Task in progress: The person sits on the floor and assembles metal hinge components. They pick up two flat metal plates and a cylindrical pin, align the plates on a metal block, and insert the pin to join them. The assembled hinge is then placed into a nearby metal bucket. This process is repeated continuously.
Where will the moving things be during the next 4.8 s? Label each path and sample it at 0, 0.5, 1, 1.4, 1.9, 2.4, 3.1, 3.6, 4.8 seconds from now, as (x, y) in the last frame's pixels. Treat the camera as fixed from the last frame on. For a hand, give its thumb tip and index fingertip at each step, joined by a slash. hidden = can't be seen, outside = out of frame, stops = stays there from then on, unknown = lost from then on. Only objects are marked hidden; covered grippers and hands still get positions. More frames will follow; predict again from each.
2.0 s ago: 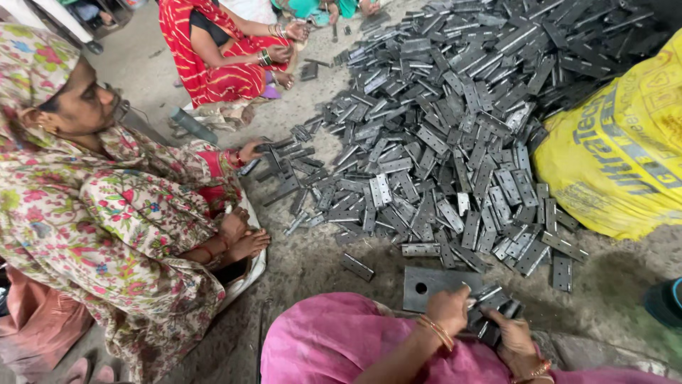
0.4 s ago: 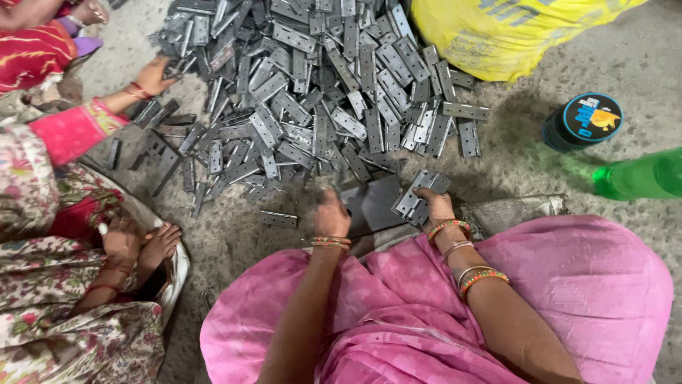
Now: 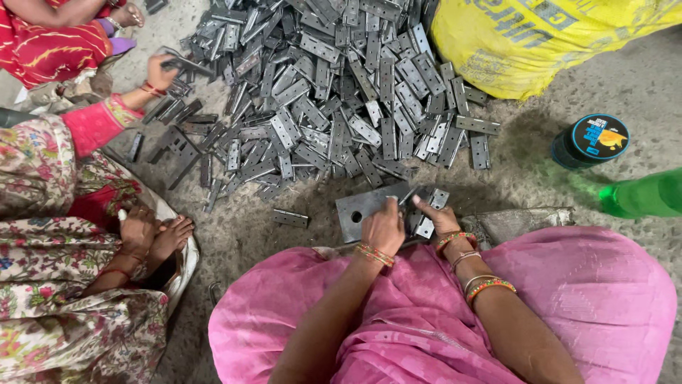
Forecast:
stack of metal hinges: (428, 211) (429, 206) (413, 206) (430, 198) (447, 181) (425, 172) (410, 184) (399, 188) (400, 191)
metal rod: hidden hidden hidden hidden hidden hidden (299, 211) (291, 228) (378, 184)
left hand: (399, 216)/(392, 206) (406, 210)/(403, 204) (381, 206)/(382, 200) (418, 219)/(415, 211) (245, 230)/(237, 222) (264, 273)/(265, 274) (257, 223)/(255, 219) (314, 207)/(306, 216) (368, 215)/(364, 201)
right hand: (416, 201)/(415, 201) (418, 199)/(422, 195) (411, 207)/(412, 201) (447, 180)/(424, 187) (444, 167)/(432, 164) (398, 155)/(400, 151) (397, 189)/(401, 183) (383, 188)/(389, 177) (379, 191)/(381, 177)

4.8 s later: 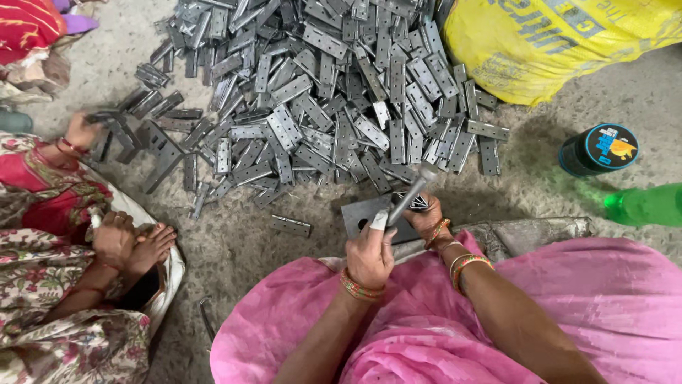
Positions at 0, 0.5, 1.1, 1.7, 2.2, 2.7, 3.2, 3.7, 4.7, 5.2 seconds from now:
stack of metal hinges: (416, 203) (415, 201) (431, 185) (350, 203) outside hidden hidden hidden hidden hidden
metal rod: (406, 201) (408, 196) (299, 199) (311, 213) stops
stack of metal hinges: hidden hidden hidden hidden hidden hidden hidden (458, 183) (454, 192) (446, 195)
left hand: (390, 231)/(385, 217) (390, 225)/(385, 209) (323, 198)/(319, 195) (369, 232)/(362, 219) outside (144, 333)/(162, 310) (387, 210)/(386, 209) (405, 174)/(415, 166) (404, 206)/(407, 193) (447, 195)/(440, 185)
right hand: (393, 202)/(395, 187) (392, 200)/(394, 188) (419, 159)/(423, 164) (346, 220)/(326, 201) (412, 229)/(396, 198) (460, 299)/(450, 278) (461, 234)/(453, 225) (458, 190)/(450, 177) (450, 194)/(449, 181) (453, 180)/(450, 178)

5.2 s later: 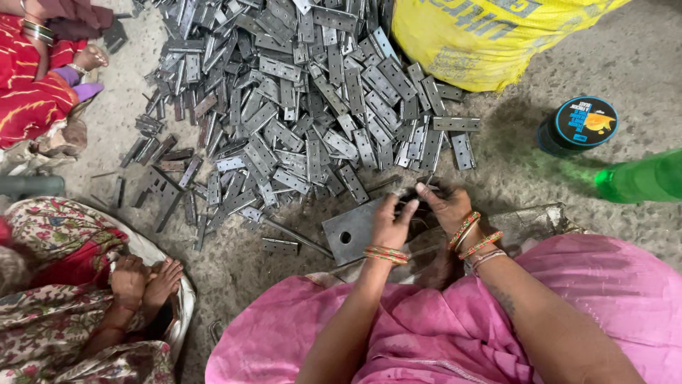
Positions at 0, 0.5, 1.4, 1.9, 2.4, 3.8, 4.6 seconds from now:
stack of metal hinges: (417, 203) (419, 210) (437, 193) (430, 204) (421, 205) (482, 179) (486, 183)
left hand: (416, 203)/(410, 194) (400, 201)/(399, 200) (353, 179)/(346, 175) (399, 216)/(394, 207) (401, 221)/(399, 213) (462, 169)/(452, 160) (407, 196)/(400, 185)
right hand: (421, 187)/(421, 184) (428, 194)/(430, 199) (427, 183)/(431, 193) (415, 195)/(427, 205) (406, 209)/(413, 201) (481, 166)/(481, 165) (481, 175)/(481, 174)

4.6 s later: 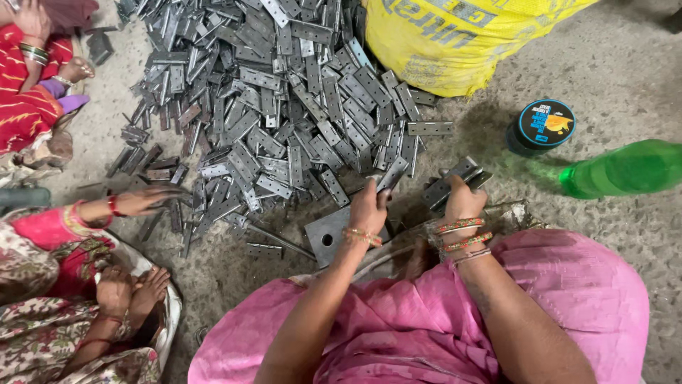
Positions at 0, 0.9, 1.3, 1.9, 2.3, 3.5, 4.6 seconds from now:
stack of metal hinges: (455, 182) (410, 205) (392, 232) (388, 241) (386, 236) (403, 214) (410, 208)
single metal hinge: hidden hidden hidden hidden hidden (288, 198) (352, 201)
left hand: (383, 197)/(377, 187) (388, 220)/(382, 208) (369, 242)/(370, 232) (363, 258)/(366, 242) (358, 259)/(361, 239) (311, 216)/(301, 210) (343, 211)/(341, 212)
right hand: (450, 175)/(450, 174) (394, 203)/(398, 200) (376, 232)/(381, 229) (375, 235)/(378, 231) (378, 227)/(383, 227) (393, 199)/(395, 197) (407, 193)/(409, 193)

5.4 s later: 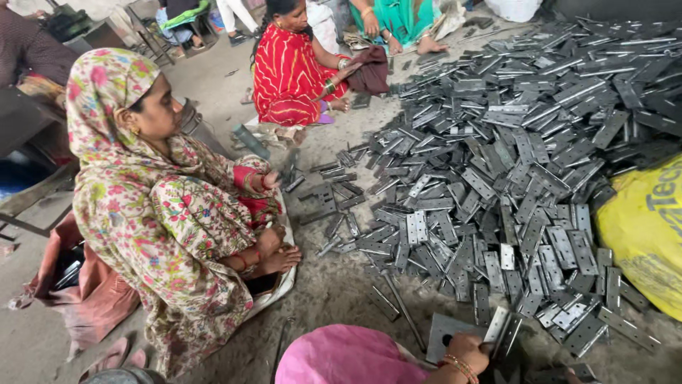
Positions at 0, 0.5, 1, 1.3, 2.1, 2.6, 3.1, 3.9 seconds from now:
metal rod: (404, 309) (404, 309) (395, 303) (390, 301) (464, 345) (448, 351) (415, 320) (410, 326)
stack of metal hinges: (563, 374) outside outside outside outside outside outside outside
single metal hinge: (502, 331) (492, 337) (491, 355) (491, 355) (491, 355) (491, 355) (491, 355) (496, 356)
left hand: (493, 343)/(485, 344) (478, 350)/(485, 336) (413, 316)/(403, 312) (406, 320)/(390, 314) (439, 348)/(432, 335) (426, 350)/(416, 339) (402, 328)/(389, 323) (465, 360)/(461, 332)
right hand: (566, 347)/(571, 356) outside/(613, 381) outside outside outside outside outside outside

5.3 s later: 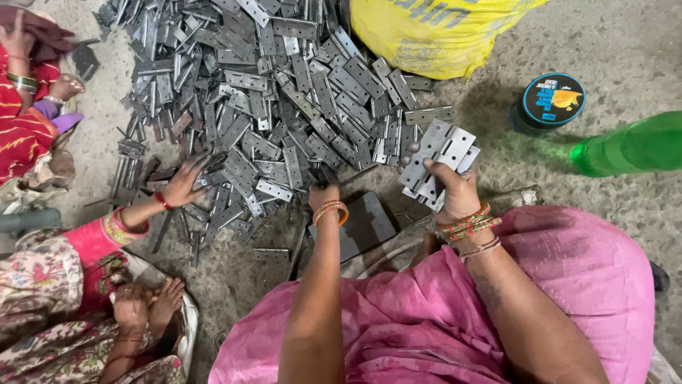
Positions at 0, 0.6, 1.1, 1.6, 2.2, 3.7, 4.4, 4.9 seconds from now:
metal rod: (298, 247) (298, 247) (298, 247) (298, 247) (304, 233) (357, 224) (312, 204) (300, 215)
stack of metal hinges: (439, 163) (428, 180) (407, 199) (392, 206) (399, 192) (382, 210) (387, 197) (404, 180)
left hand: (334, 181)/(322, 182) (340, 207)/(329, 201) (393, 209)/(378, 201) (366, 206)/(361, 200) (304, 248)/(293, 248) (349, 249)/(341, 238) (315, 223)/(312, 223) (318, 222)/(310, 217)
right hand: (428, 164)/(433, 137) (418, 170)/(422, 169) (389, 191)/(397, 193) (386, 191)/(384, 193) (378, 191)/(382, 184) (366, 219)/(368, 209) (369, 201)/(369, 187) (388, 162)/(386, 160)

